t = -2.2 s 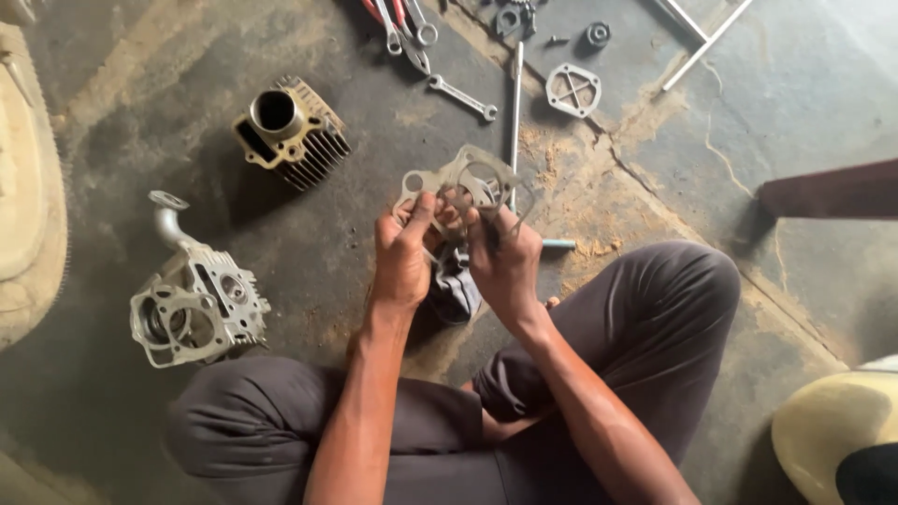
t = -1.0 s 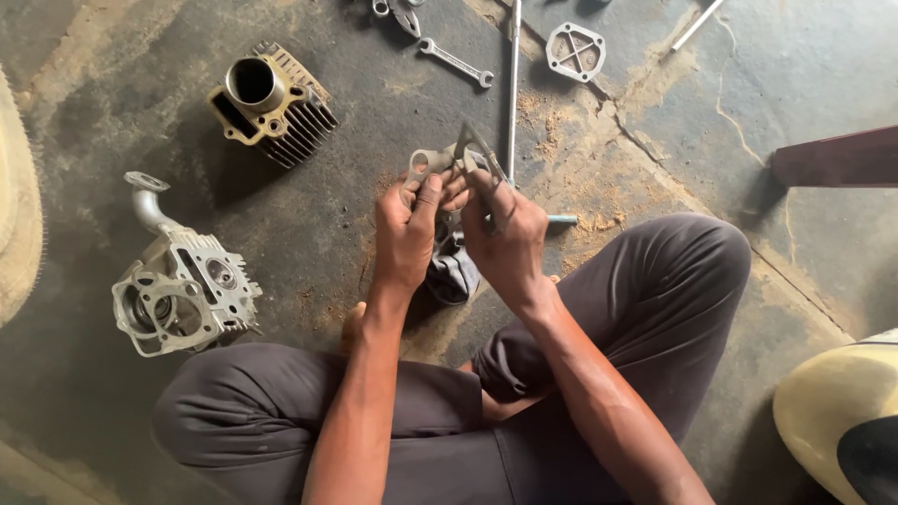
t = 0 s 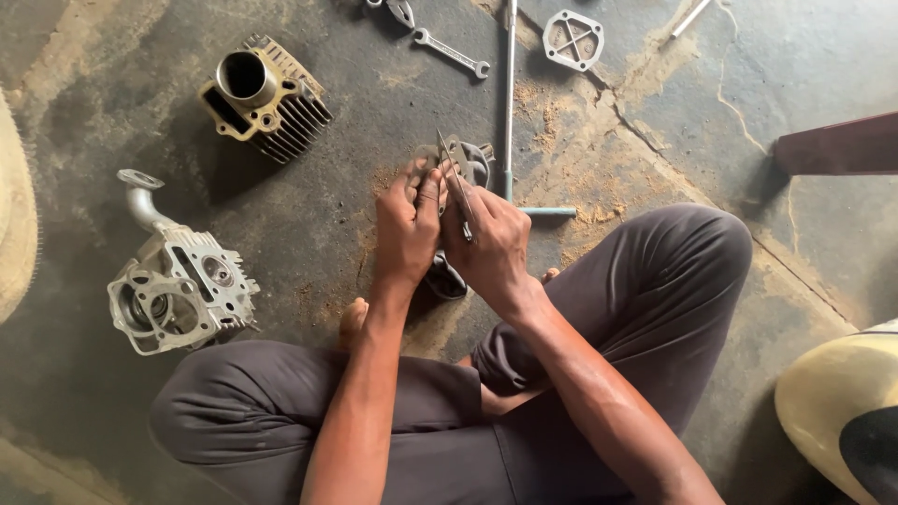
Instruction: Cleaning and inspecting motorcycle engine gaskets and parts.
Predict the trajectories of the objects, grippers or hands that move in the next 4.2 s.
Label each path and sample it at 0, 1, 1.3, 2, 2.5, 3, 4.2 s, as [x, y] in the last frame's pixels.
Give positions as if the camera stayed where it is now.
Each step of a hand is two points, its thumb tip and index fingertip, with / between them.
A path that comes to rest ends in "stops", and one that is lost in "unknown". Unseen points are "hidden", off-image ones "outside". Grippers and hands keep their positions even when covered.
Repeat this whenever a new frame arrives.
thin gray base gasket: [456, 182] [456, 186] [456, 182] [481, 164] [516, 152] [518, 151] [507, 158]
left hand: [432, 175]/[448, 170] [430, 177]/[448, 167] [435, 172]/[451, 161] [423, 165]/[446, 178] [410, 160]/[427, 128] [405, 162]/[429, 134] [410, 165]/[425, 151]
right hand: [448, 199]/[449, 172] [448, 201]/[444, 171] [450, 200]/[447, 172] [465, 178]/[463, 156] [483, 173]/[481, 159] [494, 167]/[491, 145] [480, 175]/[477, 150]

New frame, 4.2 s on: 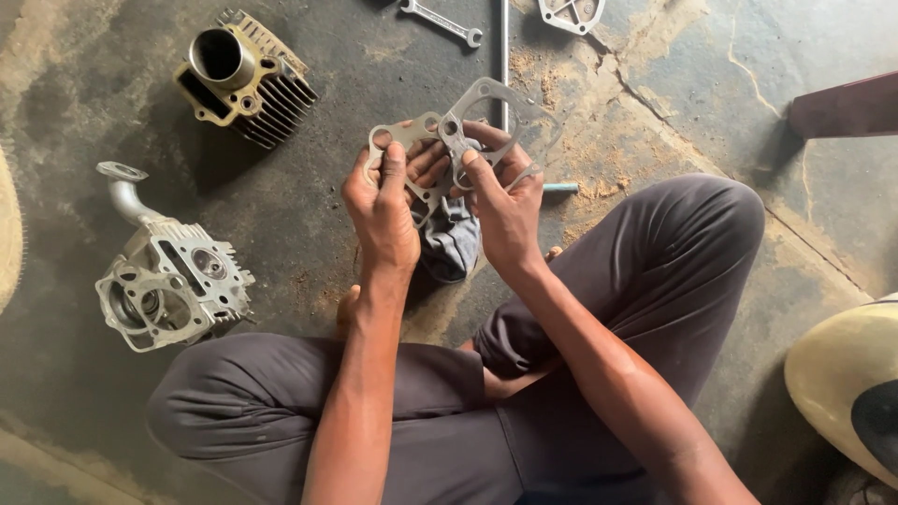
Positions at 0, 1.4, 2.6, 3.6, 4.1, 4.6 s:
thin gray base gasket: [498, 133] [503, 138] [506, 161] [500, 163] [499, 140] [512, 135]
left hand: [394, 146]/[411, 129] [400, 146]/[417, 133] [385, 137]/[402, 122] [393, 138]/[411, 125] [404, 143]/[426, 131] [410, 148]/[431, 138]
right hand: [470, 153]/[466, 126] [478, 157]/[471, 133] [484, 177]/[477, 157] [479, 183]/[474, 161] [477, 161]/[471, 141] [481, 158]/[474, 142]

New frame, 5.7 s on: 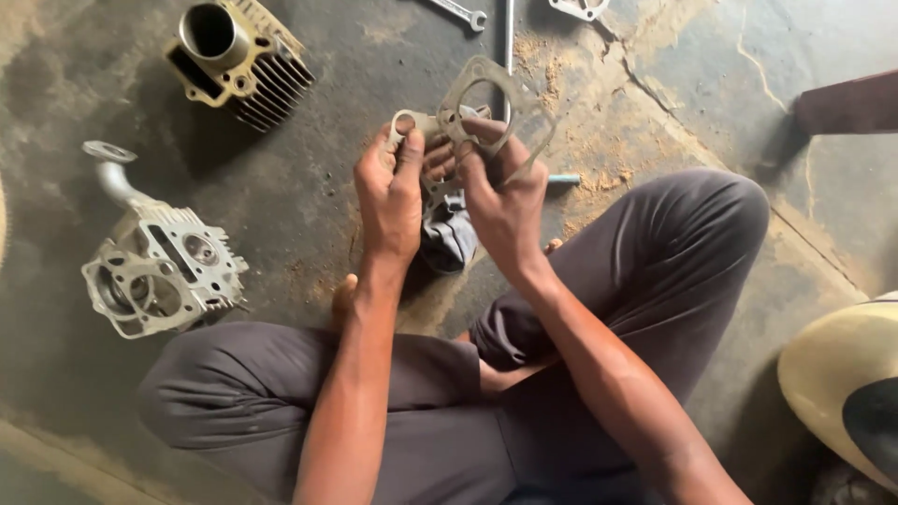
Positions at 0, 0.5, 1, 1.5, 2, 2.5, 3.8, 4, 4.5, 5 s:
thin gray base gasket: [495, 115] [497, 115] [488, 124] [507, 118] [507, 114] [483, 123] [485, 119] [467, 133] [454, 138] [453, 150]
right hand: [465, 149]/[462, 122] [468, 148]/[463, 119] [455, 155]/[454, 125] [474, 144]/[471, 120] [473, 143]/[474, 116] [462, 147]/[461, 123] [470, 144]/[472, 119] [458, 157]/[460, 129] [456, 165]/[453, 128] [448, 171]/[445, 137]

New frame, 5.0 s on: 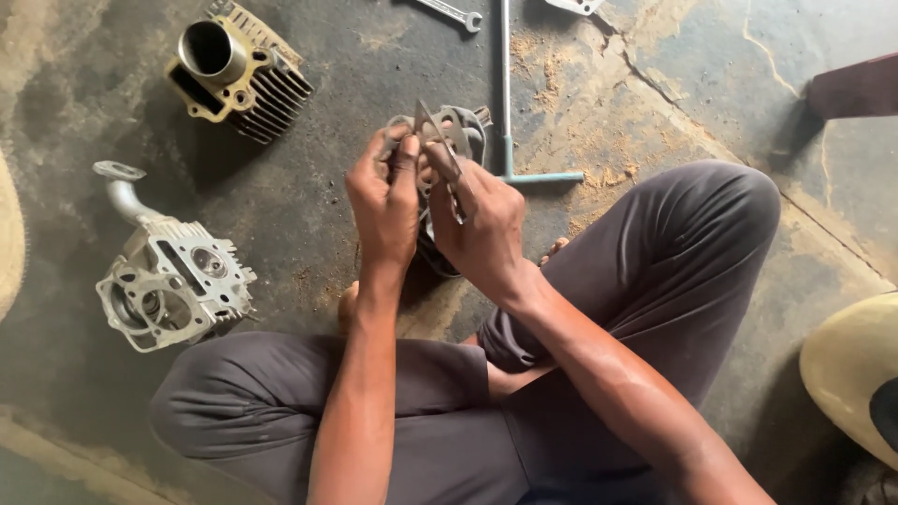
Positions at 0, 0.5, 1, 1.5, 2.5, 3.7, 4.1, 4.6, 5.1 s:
pale metal head gasket: [422, 147] [424, 149] [421, 149] [422, 158] [421, 156] [437, 157] [436, 157] [441, 149] [438, 148]
thin gray base gasket: [443, 154] [460, 151] [450, 147] [471, 147] [470, 129] [472, 133] [455, 145] [467, 132] [464, 132]
left hand: [413, 140]/[427, 131] [411, 133]/[432, 119] [418, 136]/[432, 130] [416, 139]/[434, 128] [379, 135]/[419, 128] [413, 147]/[430, 120] [400, 137]/[427, 123] stops
right hand: [440, 176]/[435, 141] [451, 159]/[444, 135] [445, 165]/[439, 133] [460, 156]/[456, 134] [449, 157]/[436, 139] [447, 157]/[444, 135] [434, 166]/[430, 147] [444, 153]/[440, 136] [445, 156]/[444, 141]

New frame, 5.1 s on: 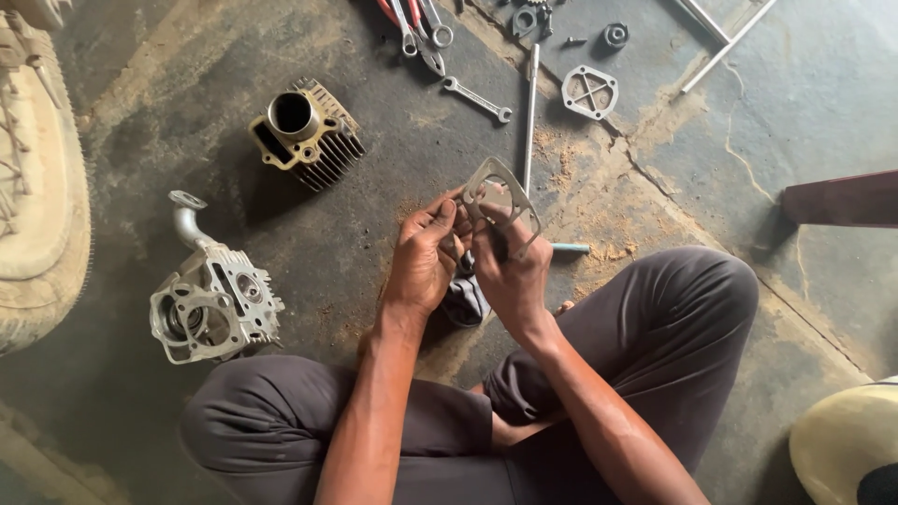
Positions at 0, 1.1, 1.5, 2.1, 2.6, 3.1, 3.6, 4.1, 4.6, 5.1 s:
thin gray base gasket: [501, 205] [508, 212] [511, 208] [504, 211] [503, 211] [509, 205] [493, 214] [508, 211] [489, 235] [488, 235]
left hand: [451, 204]/[473, 188] [452, 209]/[472, 190] [451, 212]/[472, 194] [449, 213]/[471, 193] [451, 211]/[473, 193] [449, 213]/[472, 195] [443, 212]/[462, 197] [420, 207]/[468, 168] [409, 199]/[470, 169] [407, 201]/[468, 168]
right hand: [483, 223]/[483, 210] [488, 225]/[489, 209] [495, 228]/[490, 213] [487, 229]/[488, 211] [487, 227]/[485, 214] [493, 222]/[490, 210] [478, 232]/[479, 216] [481, 234]/[481, 208] [464, 253]/[464, 231] [464, 255]/[461, 233]

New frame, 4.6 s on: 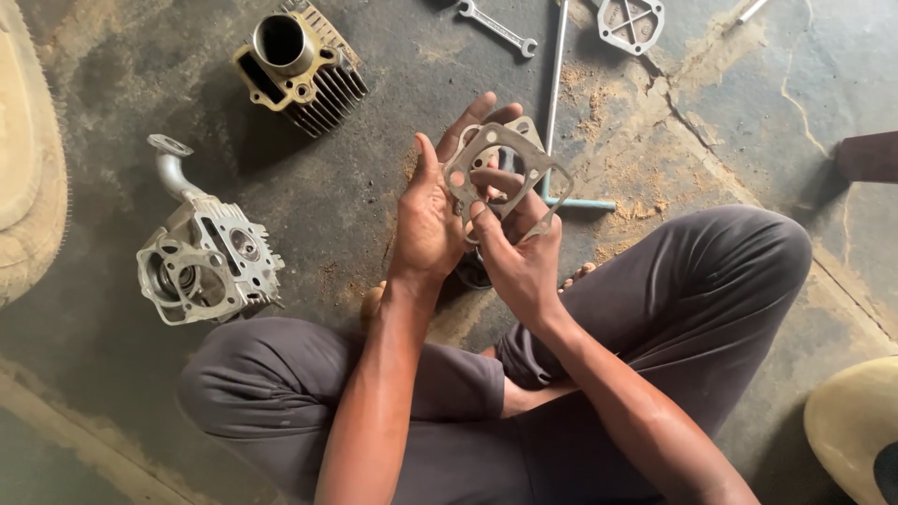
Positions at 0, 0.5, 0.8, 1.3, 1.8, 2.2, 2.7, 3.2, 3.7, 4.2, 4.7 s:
pale metal head gasket: [498, 161] [498, 160] [502, 156] [506, 156] [488, 150] [484, 150] [491, 146] [485, 150] [476, 152] [468, 152] [480, 156]
thin gray base gasket: [505, 181] [505, 180] [507, 189] [513, 194] [504, 211] [503, 216] [503, 204] [500, 201] [501, 213] [492, 213] [494, 195]
left hand: [413, 137]/[486, 99] [410, 140]/[484, 98] [409, 132]/[481, 99] [418, 135]/[489, 98] [441, 146]/[463, 129] [436, 160]/[463, 129] [441, 155]/[472, 123] [403, 155]/[466, 136] [391, 154]/[460, 132] [390, 159]/[453, 129] [404, 158]/[467, 134]
right hand: [476, 202]/[477, 175] [476, 203]/[473, 177] [482, 213]/[478, 187] [482, 218]/[477, 193] [480, 234]/[471, 218] [480, 239]/[473, 220] [475, 230]/[468, 214] [475, 227]/[466, 216] [479, 237]/[473, 229] [469, 236]/[464, 230] [466, 218]/[469, 204]

